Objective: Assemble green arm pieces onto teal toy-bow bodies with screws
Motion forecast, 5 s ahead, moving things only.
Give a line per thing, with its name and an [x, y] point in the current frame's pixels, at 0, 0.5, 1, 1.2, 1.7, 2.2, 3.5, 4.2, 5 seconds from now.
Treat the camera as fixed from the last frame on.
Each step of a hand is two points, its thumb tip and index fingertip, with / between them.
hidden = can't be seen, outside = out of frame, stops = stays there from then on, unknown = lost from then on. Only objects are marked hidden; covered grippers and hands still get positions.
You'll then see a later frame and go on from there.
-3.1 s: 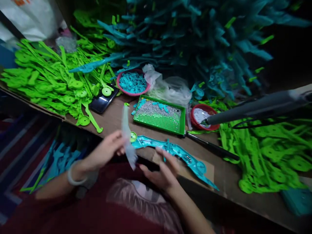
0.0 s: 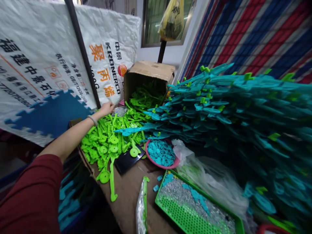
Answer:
clear plastic blade insert: [139, 209] [139, 209] [139, 209] [139, 209] [139, 209] [136, 206] [139, 202] [137, 204] [141, 211]
green arm cover half: hidden hidden [115, 150] [139, 204] [144, 212] [142, 214] [144, 216] [138, 210] [142, 212]
left hand: [119, 108]/[117, 107] [135, 110]/[133, 107] [105, 171]/[112, 166] outside outside [131, 232]/[136, 215] outside [145, 227]/[140, 220] [147, 201]/[144, 192]

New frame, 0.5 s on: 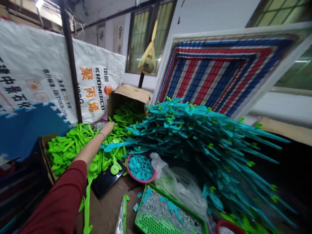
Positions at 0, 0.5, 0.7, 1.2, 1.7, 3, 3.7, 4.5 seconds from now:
clear plastic blade insert: [119, 220] [119, 220] [119, 220] [119, 220] [118, 233] [120, 226] [118, 226] [121, 233]
green arm cover half: hidden [101, 165] [122, 221] [126, 232] outside outside outside outside
left hand: [120, 125]/[118, 123] [89, 187]/[96, 181] outside outside outside outside outside [129, 220]/[125, 212]

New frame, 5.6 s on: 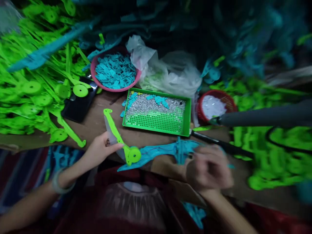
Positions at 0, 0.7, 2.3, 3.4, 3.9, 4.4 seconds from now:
clear plastic blade insert: [111, 135] [99, 132] stops
grey electric screwdriver: [266, 116] [230, 98] hidden [130, 113] [79, 139] [132, 108]
left hand: [123, 143]/[119, 141] [139, 142]/[143, 136] [127, 159]/[136, 153] [129, 165]/[138, 158] [129, 168]/[136, 164] [128, 166]/[138, 159]
right hand: [158, 157]/[156, 147] [176, 107]/[186, 92] unknown

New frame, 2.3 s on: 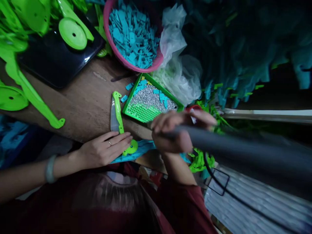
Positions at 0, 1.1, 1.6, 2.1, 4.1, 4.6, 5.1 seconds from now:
green arm cover half: [120, 124] [121, 129] [119, 128] [121, 127] [99, 112] stops
grey electric screwdriver: hidden [199, 114] hidden [245, 116] [293, 174] [281, 124] [281, 124]
teal toy bow body: [156, 146] [156, 146] [156, 146] [156, 146] [156, 146] [146, 140] [145, 140]
left hand: [119, 151]/[132, 147] [120, 158]/[131, 151] [121, 161]/[127, 157] [119, 159]/[130, 152] [138, 161]/[154, 150] [140, 146]/[143, 134] [135, 145]/[139, 133]

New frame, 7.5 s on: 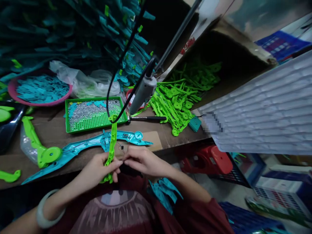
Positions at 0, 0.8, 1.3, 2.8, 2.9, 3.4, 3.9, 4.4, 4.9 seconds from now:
green arm inner half: [112, 151] [110, 189] [109, 184] [120, 169] [121, 158] [117, 141] [115, 136] [114, 125] [118, 121]
thin red and blue wire: [122, 155] hidden hidden [122, 154] [122, 152] [123, 153] [129, 137] [128, 134] [117, 165]
left hand: [124, 162]/[119, 171] [127, 196]/[121, 195] [127, 192]/[120, 193] [131, 167]/[123, 185] [129, 160]/[123, 177] [105, 153]/[110, 139] [121, 143]/[120, 157] [99, 133]/[106, 120] [118, 135]/[120, 136]
right hand: [124, 164]/[123, 167] [126, 172]/[128, 176] [122, 170]/[121, 174] [129, 158]/[124, 155] [135, 149]/[130, 146] [134, 159]/[133, 162] [139, 134]/[142, 138] [143, 139]/[140, 143] [124, 148]/[120, 137]

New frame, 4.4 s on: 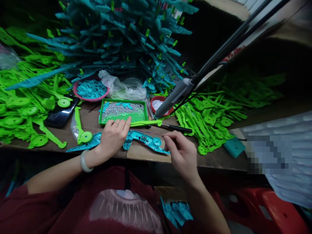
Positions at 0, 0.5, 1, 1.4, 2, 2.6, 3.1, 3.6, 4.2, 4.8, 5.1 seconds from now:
green arm inner half: [136, 124] [141, 119] [139, 131] [141, 144] [141, 150] [146, 156] [148, 148] [147, 150] [145, 149] [146, 151] [143, 152]
thin red and blue wire: [149, 133] [134, 156] [132, 162] [130, 168] [130, 170] [131, 172] [135, 164] [135, 161] [142, 160] [141, 161] [134, 159]
left hand: [124, 127]/[130, 118] [139, 131]/[141, 133] [142, 140]/[139, 149] [144, 153]/[141, 156] [143, 158]/[141, 164] [142, 164]/[147, 159] [145, 159]/[145, 159] [146, 155]/[147, 159] [143, 156]/[144, 157] [141, 157]/[147, 154] [136, 163]/[152, 150]
right hand: [162, 139]/[159, 143] [144, 142]/[142, 132] [147, 147]/[141, 141] [149, 140]/[143, 137] [151, 144]/[144, 136] [153, 152]/[152, 148] [159, 154]/[162, 146] [147, 154]/[148, 152] [143, 154]/[147, 151] [155, 154]/[160, 137] [155, 158]/[151, 156]

